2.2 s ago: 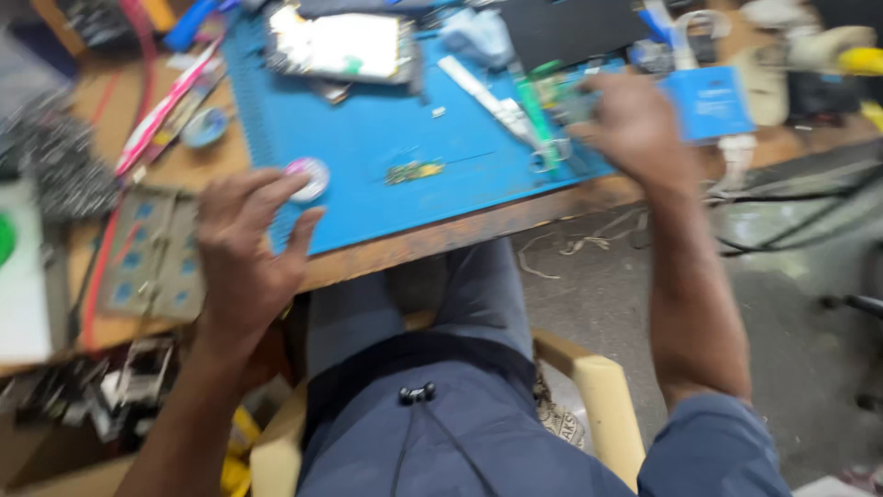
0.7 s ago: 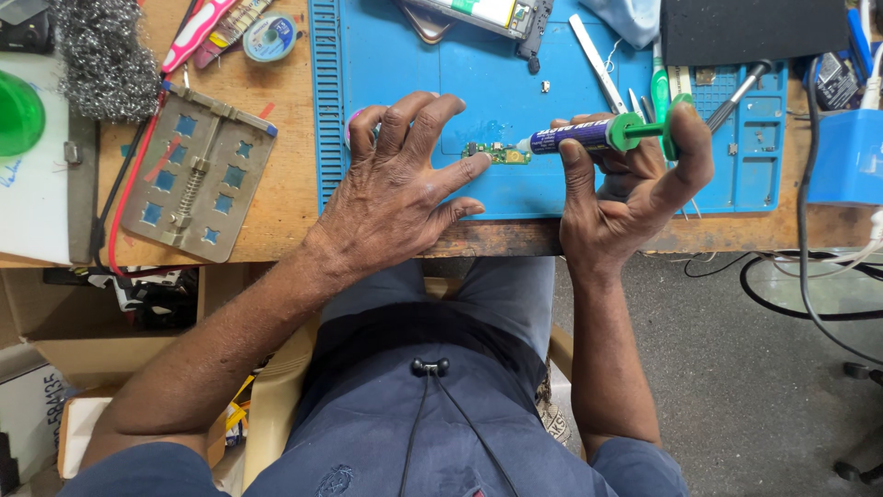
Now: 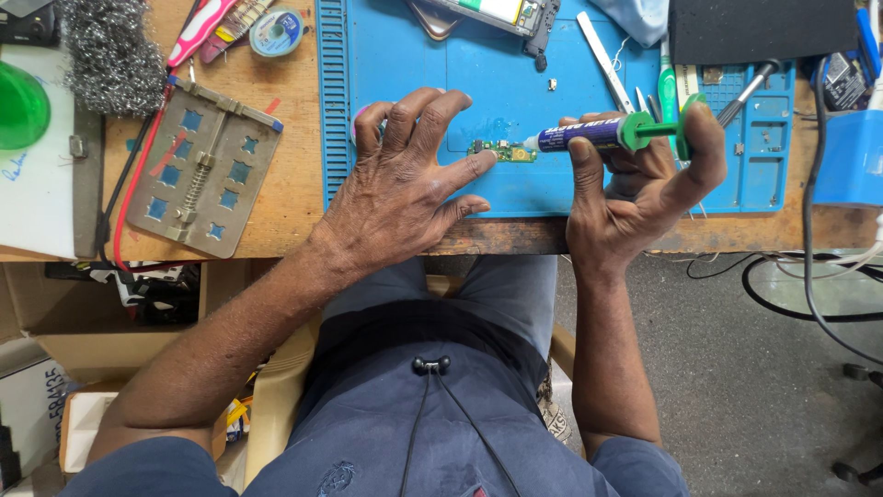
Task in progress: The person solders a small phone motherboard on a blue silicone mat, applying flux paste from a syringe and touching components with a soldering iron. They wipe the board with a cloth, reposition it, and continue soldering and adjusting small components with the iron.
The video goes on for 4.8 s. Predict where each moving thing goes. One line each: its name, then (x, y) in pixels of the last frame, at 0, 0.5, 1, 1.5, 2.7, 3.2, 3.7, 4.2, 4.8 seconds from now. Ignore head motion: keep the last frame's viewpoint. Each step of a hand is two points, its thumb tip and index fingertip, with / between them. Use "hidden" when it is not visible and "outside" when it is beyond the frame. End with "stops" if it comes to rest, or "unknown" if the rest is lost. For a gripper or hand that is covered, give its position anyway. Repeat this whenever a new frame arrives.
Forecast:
flux syringe with green plunger: (611, 134) (606, 131) (586, 148) (585, 147) (643, 137) (651, 136) (720, 120) (618, 135) (618, 135)
left hand: (485, 213)/(486, 160) (484, 213)/(482, 161) (487, 207)/(479, 157) (488, 207)/(478, 157) (495, 207)/(494, 143) (496, 204)/(489, 147) (473, 160)/(470, 136) (468, 168)/(468, 131) (467, 179)/(471, 139)
right hand: (575, 137)/(692, 126) (572, 135)/(689, 125) (550, 150)/(652, 136) (550, 149)/(652, 137) (612, 139)/(753, 148) (619, 144)/(757, 151) (676, 145)/(829, 99) (544, 170)/(557, 137) (522, 179)/(528, 154)

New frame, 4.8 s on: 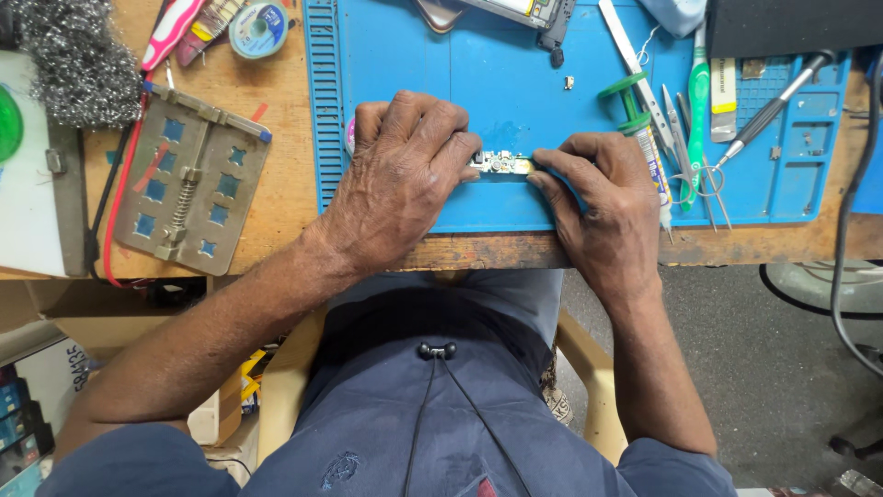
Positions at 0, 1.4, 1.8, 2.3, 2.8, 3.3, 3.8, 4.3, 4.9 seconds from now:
yellow-handled soldering iron: hidden hidden (665, 181) (653, 153) (660, 162) (626, 207) (586, 211) (583, 197) (569, 206)
flat strip wound with solder wire: (214, 21) (214, 21) (214, 21) outside (403, 262) (345, 152) (352, 147) (345, 109) (366, 117)
left hand: (473, 183)/(477, 141) (305, 34)/outside (250, 42)/outside outside (361, 237)/(358, 224) (342, 187)/(343, 144) (347, 165)/(345, 145) (316, 110)/(295, 97) (351, 162)/(361, 145)

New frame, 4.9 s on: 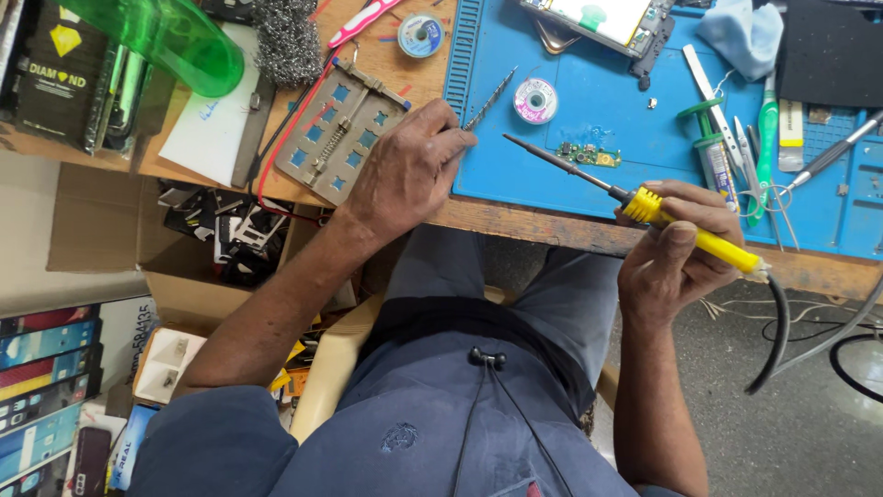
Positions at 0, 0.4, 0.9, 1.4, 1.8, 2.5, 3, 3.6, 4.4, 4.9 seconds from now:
yellow-handled soldering iron: (643, 206) (637, 212) (604, 211) (605, 207) (604, 206) (789, 231) (770, 218) (733, 196) (732, 192) (726, 187)
flat strip wound with solder wire: (487, 104) (488, 105) (480, 97) (481, 95) (481, 94) (464, 85) stops
left hand: (456, 151)/(468, 138) (454, 155)/(479, 136) (464, 152)/(476, 122) (467, 154)/(478, 120) (468, 155)/(479, 122) (442, 141)/(458, 98) (556, 176)/(578, 148) (549, 169)/(579, 152) (555, 171)/(576, 146) (546, 165)/(579, 149)
right hand: (686, 232)/(673, 206) (677, 236)/(670, 212) (629, 226)/(632, 210) (624, 224)/(631, 208) (626, 221)/(630, 205) (808, 259)/(818, 235) (798, 224)/(825, 216) (749, 197)/(782, 191) (750, 187)/(779, 187) (742, 183)/(770, 180)

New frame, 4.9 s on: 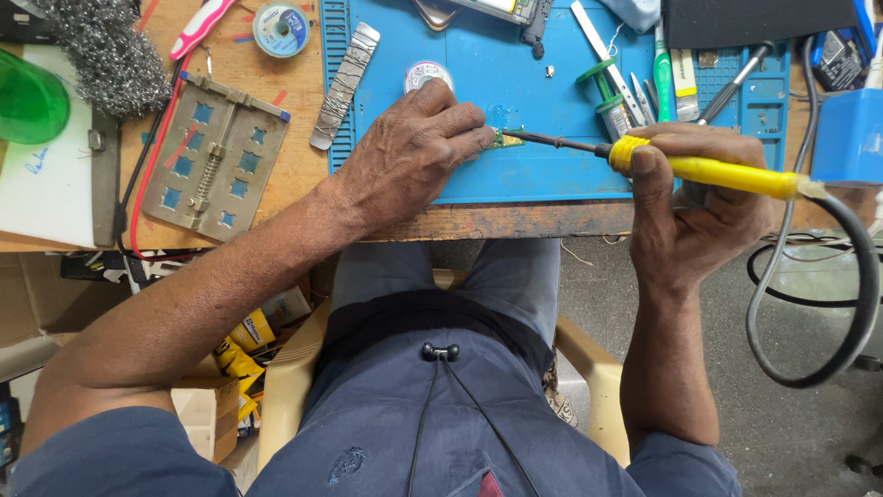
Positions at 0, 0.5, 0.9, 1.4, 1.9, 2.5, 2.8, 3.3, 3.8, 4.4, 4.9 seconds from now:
small green circuit board: (505, 139) (506, 141) (507, 140) (507, 144) (507, 144) (508, 142) (508, 142) (509, 140) (509, 141) (499, 139) (487, 134)
yellow-handled soldering iron: (629, 155) (623, 155) (624, 154) (626, 158) (623, 157) (644, 143) (623, 145) (616, 140) (620, 133) (695, 173) (717, 202)
left hand: (458, 152)/(488, 129) (461, 154)/(489, 128) (462, 156)/(490, 128) (463, 155)/(490, 129) (461, 157)/(489, 132) (464, 153)/(487, 132) (460, 154)/(488, 131) (464, 153)/(490, 129) (462, 151)/(490, 129) (468, 155)/(483, 123) (464, 121)/(487, 103)
right hand: (642, 149)/(667, 142) (638, 150)/(662, 143) (637, 148)/(661, 141) (640, 152)/(663, 144) (634, 147)/(658, 140) (657, 132)/(679, 126) (631, 136)/(656, 130) (627, 125)/(648, 126) (628, 120)/(649, 115) (726, 165)/(744, 159) (743, 212)/(756, 202)

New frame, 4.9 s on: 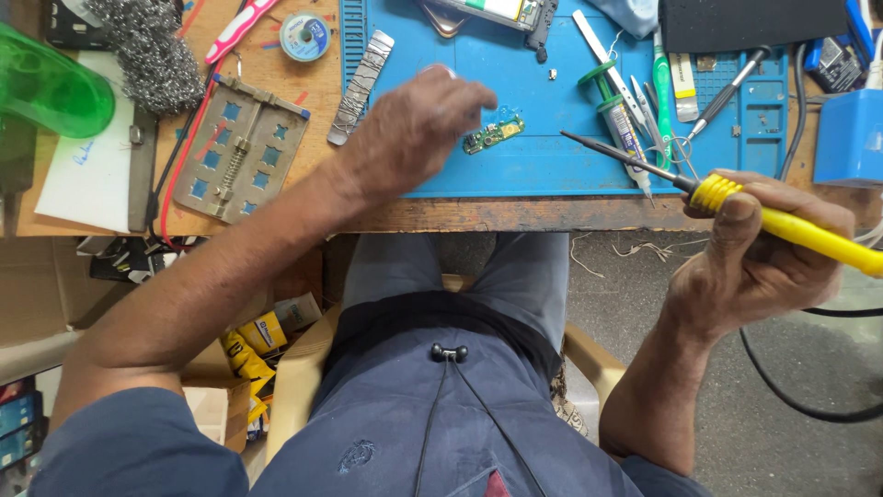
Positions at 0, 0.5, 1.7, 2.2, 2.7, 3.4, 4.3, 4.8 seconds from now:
small green circuit board: (494, 134) (491, 136) (508, 135) (508, 135) (508, 135) (508, 135) (508, 135) (517, 144)
yellow-handled soldering iron: (716, 195) (774, 235) (621, 166) (595, 175) (552, 180) (490, 160) (723, 195) (654, 194)
flat strip wound with solder wire: (360, 87) (360, 87) (360, 87) (369, 77) (372, 82) (387, 83) (407, 75) (369, 91)
left hand: (471, 122)/(493, 104) (484, 127)/(516, 119) (429, 117)/(426, 95) (401, 111)/(389, 54) (359, 130)/(347, 91) (366, 129)/(356, 100) (415, 138)/(429, 101) (493, 146)/(498, 139)
right hand: (741, 202)/(756, 194) (805, 242)/(799, 227) (640, 169)/(661, 158) (609, 185)/(631, 172) (565, 191)/(588, 173) (494, 166)/(517, 154) (753, 205)/(768, 190) (677, 189)/(693, 191)

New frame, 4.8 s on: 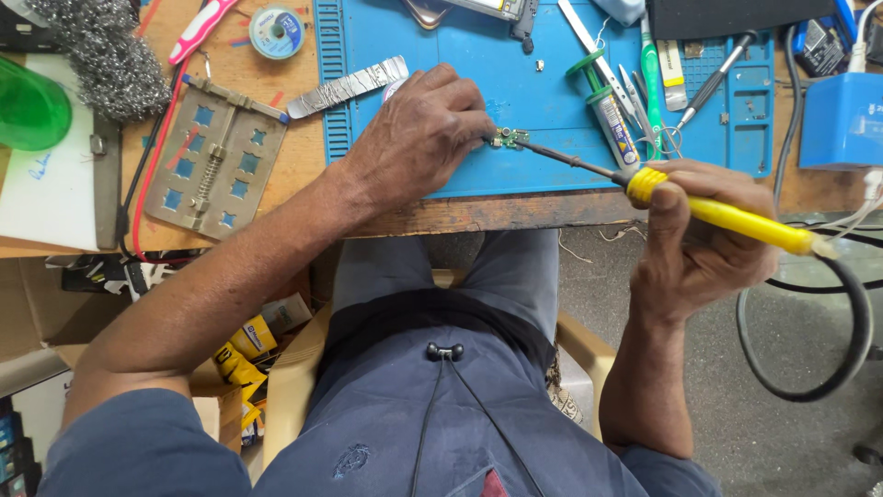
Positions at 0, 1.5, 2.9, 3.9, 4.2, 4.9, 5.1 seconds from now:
yellow-handled soldering iron: (647, 186) (622, 182) (615, 189) (627, 185) (616, 183) stops
left hand: (481, 140)/(486, 132) (468, 154)/(488, 151) (468, 155)/(487, 152) (474, 143)/(488, 130) (473, 146)/(485, 138) stops
right hand: (670, 181)/(686, 181) (638, 171)/(657, 173) (628, 178)/(647, 181) (640, 177)/(662, 178) (627, 175)/(651, 177) stops

